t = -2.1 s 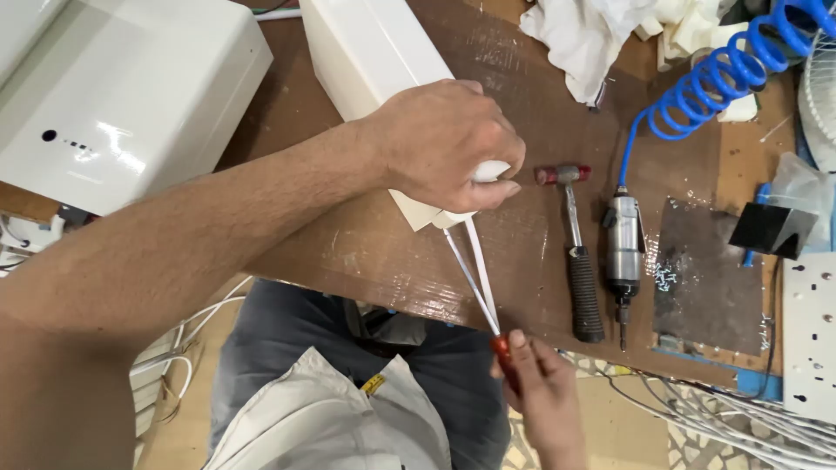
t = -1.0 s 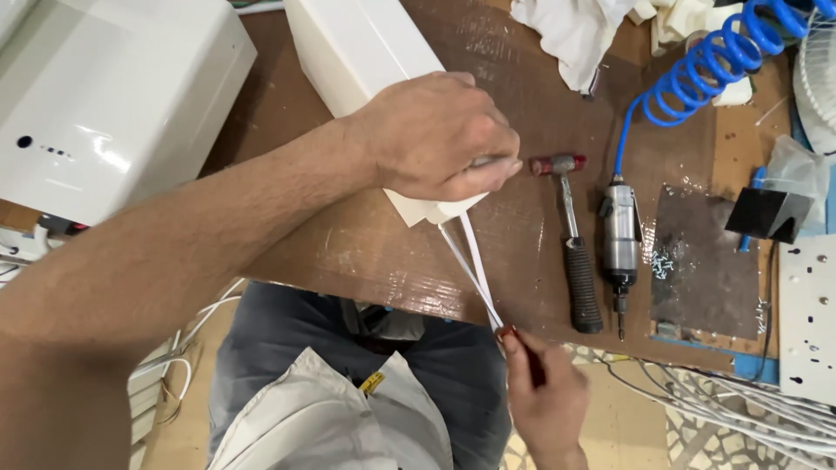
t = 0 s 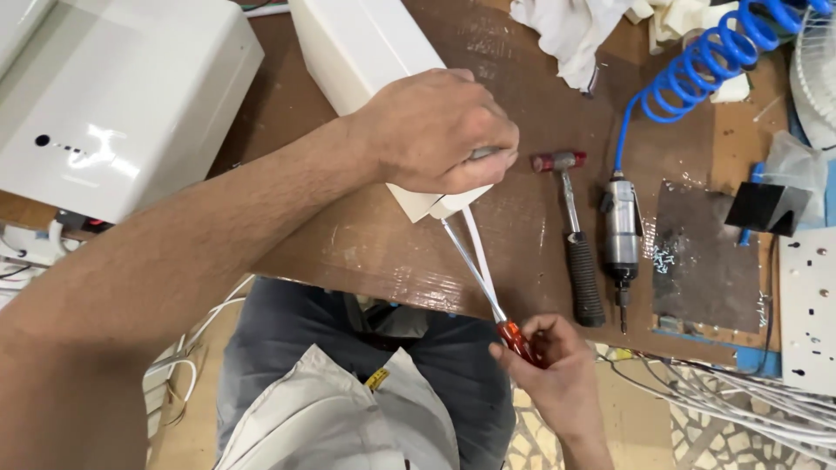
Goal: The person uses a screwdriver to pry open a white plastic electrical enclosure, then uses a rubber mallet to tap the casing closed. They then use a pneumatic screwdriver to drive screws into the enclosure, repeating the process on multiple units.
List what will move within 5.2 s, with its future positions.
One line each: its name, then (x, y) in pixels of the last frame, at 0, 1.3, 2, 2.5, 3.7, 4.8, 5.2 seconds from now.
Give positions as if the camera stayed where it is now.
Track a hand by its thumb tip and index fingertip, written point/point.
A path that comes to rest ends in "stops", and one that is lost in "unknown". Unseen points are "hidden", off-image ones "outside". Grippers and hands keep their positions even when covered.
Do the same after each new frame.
white enclosure with cable: (381, 81) (412, 79) (410, 78) (406, 78) (405, 70) (405, 68) (417, 59)
red-handled screwdriver: (499, 315) (510, 319) (510, 320) (509, 314) (499, 317) (507, 314) (540, 301)
left hand: (495, 160)/(473, 164) (478, 198)/(516, 150) (486, 197)/(517, 151) (482, 196)/(515, 150) (472, 199)/(504, 150) (479, 192)/(504, 151) (481, 190)/(509, 149)
right hand: (497, 355)/(521, 338) (512, 342)/(547, 328) (515, 339)/(541, 331) (518, 337)/(541, 328) (504, 344)/(523, 326) (512, 346)/(527, 315) (535, 329)/(557, 305)

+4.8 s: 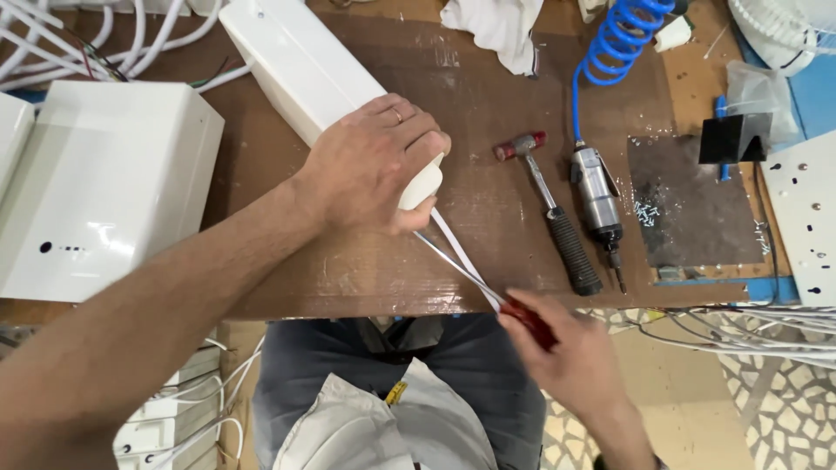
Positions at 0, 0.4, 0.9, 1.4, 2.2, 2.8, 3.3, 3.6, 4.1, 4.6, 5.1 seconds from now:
red-handled screwdriver: (494, 295) (518, 274) (518, 278) (518, 276) stops
right hand: (506, 324)/(512, 291) (520, 301)/(534, 273) (531, 310)/(526, 280) (527, 303)/(546, 279) (545, 291)/(528, 304) (547, 286)/(527, 289) (533, 296)/(529, 294) (518, 307)/(537, 282) (532, 299)/(526, 282) (532, 296)/(525, 287) (527, 298)/(534, 282)

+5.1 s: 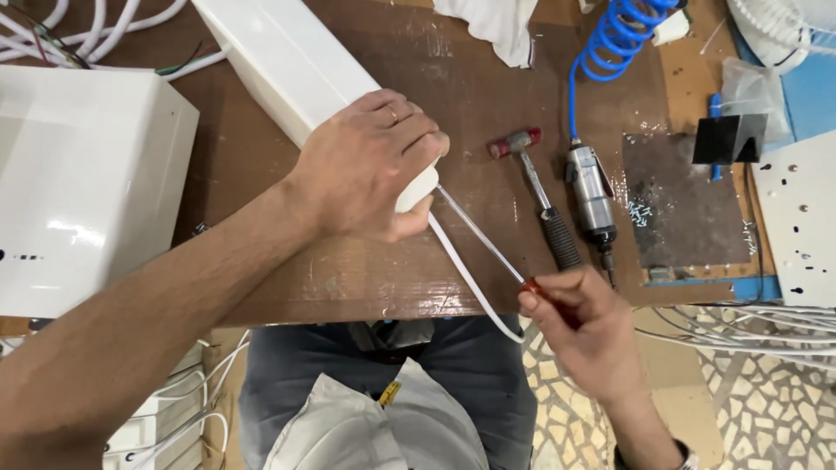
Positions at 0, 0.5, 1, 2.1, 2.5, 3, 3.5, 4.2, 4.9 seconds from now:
white enclosure with cable: (311, 89) (318, 93) (318, 96) (318, 100) (318, 101) (320, 103) (316, 101) (309, 98) (303, 104)
red-handled screwdriver: (520, 278) (520, 274) (512, 319) (478, 310) (477, 309) (475, 312) (474, 307) (474, 305) (515, 279)
left hand: (428, 192)/(435, 145) (431, 188)/(439, 146) (433, 183)/(437, 143) (430, 184)/(436, 146) (427, 185)/(434, 146) (432, 183)/(439, 146) (426, 184)/(432, 147) (427, 182)/(431, 141) (372, 148)/(402, 132)
right hand: (527, 306)/(535, 289) (528, 297)/(535, 283) (521, 338)/(530, 309) (496, 317)/(489, 316) (494, 328)/(509, 320) (494, 330)/(494, 326) (491, 327)/(499, 309) (479, 337)/(487, 315) (519, 302)/(531, 278)

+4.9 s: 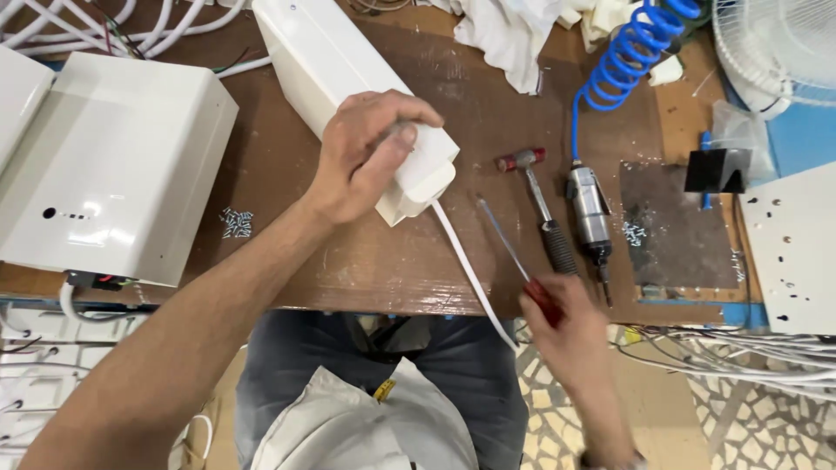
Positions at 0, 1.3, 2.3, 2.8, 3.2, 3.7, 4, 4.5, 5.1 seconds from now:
white enclosure with cable: (355, 99) (348, 89) (328, 99) outside outside outside outside outside outside
red-handled screwdriver: (525, 275) (477, 210) stops
left hand: (410, 141)/(436, 130) (363, 218)/(371, 194) (287, 326)/(284, 343) unknown
right hand: (525, 305)/(538, 284) (443, 332)/(443, 323) (414, 131)/(433, 99) unknown

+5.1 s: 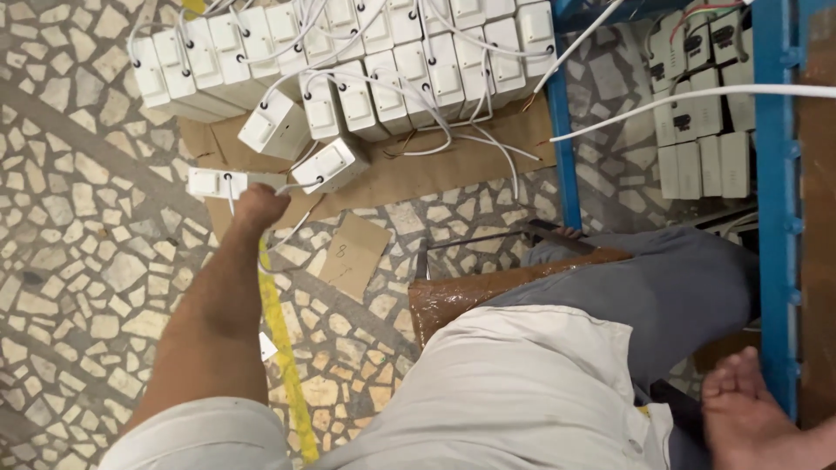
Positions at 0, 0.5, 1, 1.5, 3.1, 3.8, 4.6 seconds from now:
white enclosure with black terminal block: outside outside outside outside (745, 414) outside outside
left hand: (286, 198)/(274, 202) (105, 20)/outside (463, 147)/(474, 130) outside outside outside outside
right hand: outside/(758, 359) (835, 395)/(761, 364) (726, 359)/(675, 335) (722, 420)/(717, 389) outside outside outside

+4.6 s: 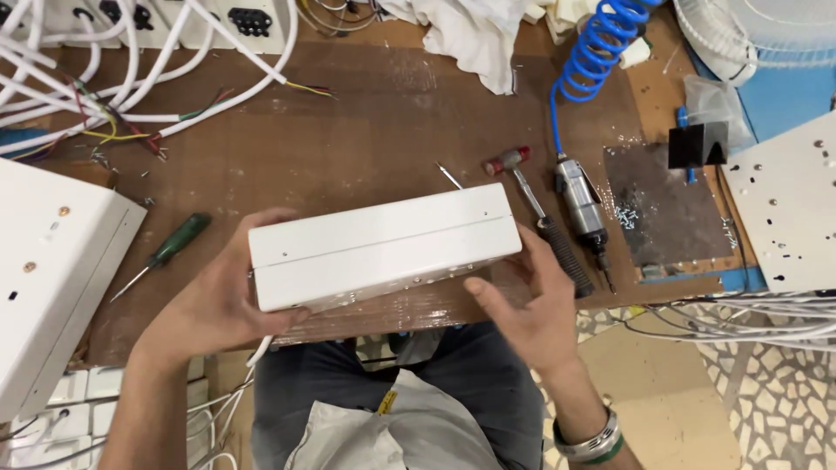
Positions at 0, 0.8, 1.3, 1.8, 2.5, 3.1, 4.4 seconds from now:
white enclosure with black terminal block: (385, 248) (382, 248) (376, 247) (375, 237) (366, 239) (373, 237) (375, 255)
red-tipped mallet with black grip: (542, 219) (594, 153) (600, 160) (567, 92) (385, 109) (235, 157) (602, 130)
left hand: (305, 322)/(288, 216) (458, 271)/(389, 198) (453, 270)/(386, 194) (450, 257)/(383, 187) (445, 254)/(385, 181) (444, 250)/(392, 184) (453, 277)/(388, 204)
right hand: (468, 284)/(509, 227) (602, 191)/(621, 162) (640, 181)/(630, 145) (615, 169)/(581, 84) (466, 153)/(423, 86) (314, 130)/(262, 102) (610, 157)/(635, 131)

